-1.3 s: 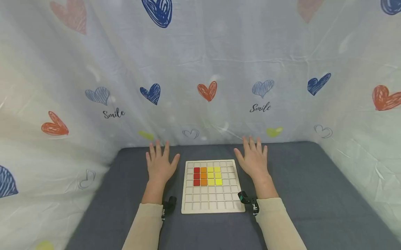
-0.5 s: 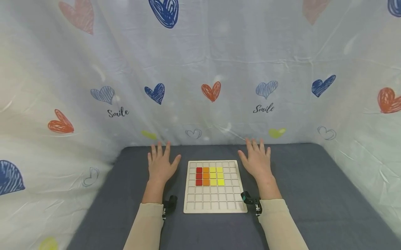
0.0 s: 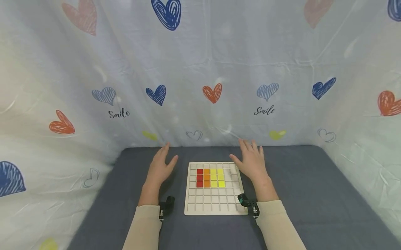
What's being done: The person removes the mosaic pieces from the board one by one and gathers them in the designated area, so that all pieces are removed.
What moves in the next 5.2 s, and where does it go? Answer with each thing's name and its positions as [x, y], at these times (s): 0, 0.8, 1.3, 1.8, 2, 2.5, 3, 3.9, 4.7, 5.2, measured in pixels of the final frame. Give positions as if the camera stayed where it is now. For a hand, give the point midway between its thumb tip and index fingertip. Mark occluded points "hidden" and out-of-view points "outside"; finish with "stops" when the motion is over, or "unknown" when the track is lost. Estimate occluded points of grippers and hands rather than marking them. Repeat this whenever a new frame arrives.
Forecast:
red square tile: [200, 172] [200, 172] [200, 172] [199, 171] [199, 171] [200, 167] [208, 162] [234, 158] [244, 167] [243, 170]
left hand: [171, 150] [184, 164] [189, 174] stops
right hand: [234, 148] [207, 159] [199, 171] [199, 171] [199, 171] [200, 168] [208, 163] [236, 158] [246, 168] [244, 171]

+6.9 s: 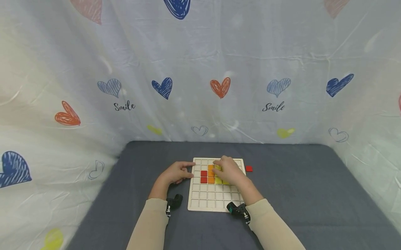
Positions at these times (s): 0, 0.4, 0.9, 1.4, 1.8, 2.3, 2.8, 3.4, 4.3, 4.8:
orange square tile: [211, 167] [211, 167] [210, 167] [211, 164] [218, 158] [232, 152] [248, 152] [258, 162] [258, 168] [258, 168]
right hand: [211, 167] [211, 168] [210, 166] [212, 164] [218, 158] [233, 153] [250, 153] [259, 162] [259, 168] [254, 158]

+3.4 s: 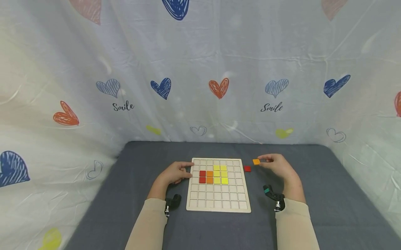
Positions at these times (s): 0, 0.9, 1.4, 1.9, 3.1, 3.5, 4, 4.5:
yellow square tile: [216, 168] [216, 168] [216, 168] [216, 168] [216, 168] [215, 167] [216, 162] [223, 154]
right hand: [257, 162] [258, 168] [253, 158] [233, 157] [217, 168] [215, 166] [216, 162] [224, 154]

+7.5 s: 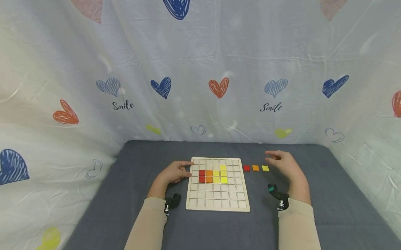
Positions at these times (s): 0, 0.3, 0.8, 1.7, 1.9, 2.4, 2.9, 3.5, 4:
yellow square tile: [223, 167] [223, 167] [223, 167] [223, 167] [223, 167] [222, 167] [225, 159] [240, 150] [259, 148]
right hand: [264, 156] [257, 152] [237, 154] [223, 167] [224, 167] [222, 166] [226, 160] [241, 151] [261, 148]

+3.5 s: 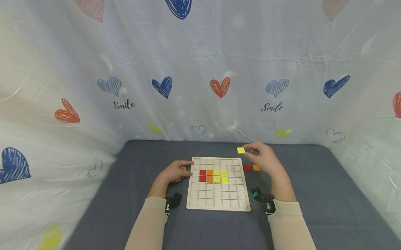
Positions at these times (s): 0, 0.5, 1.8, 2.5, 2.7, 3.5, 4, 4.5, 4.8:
yellow square tile: [241, 150] [260, 148] [276, 167] stops
right hand: [242, 151] [261, 148] [280, 168] [278, 164] [274, 159] [240, 152] [217, 162] [205, 172] [204, 173]

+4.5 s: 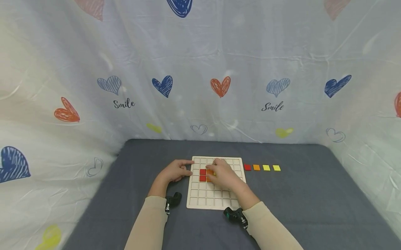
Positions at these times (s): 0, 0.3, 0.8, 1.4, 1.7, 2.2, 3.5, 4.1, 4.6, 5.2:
red square tile: [203, 172] [203, 172] [202, 171] [202, 169] [204, 164] [216, 155] [253, 159] [249, 175] stops
right hand: [205, 172] [204, 172] [203, 172] [203, 170] [205, 165] [217, 157] [254, 160] [251, 176] [251, 170] [234, 158]

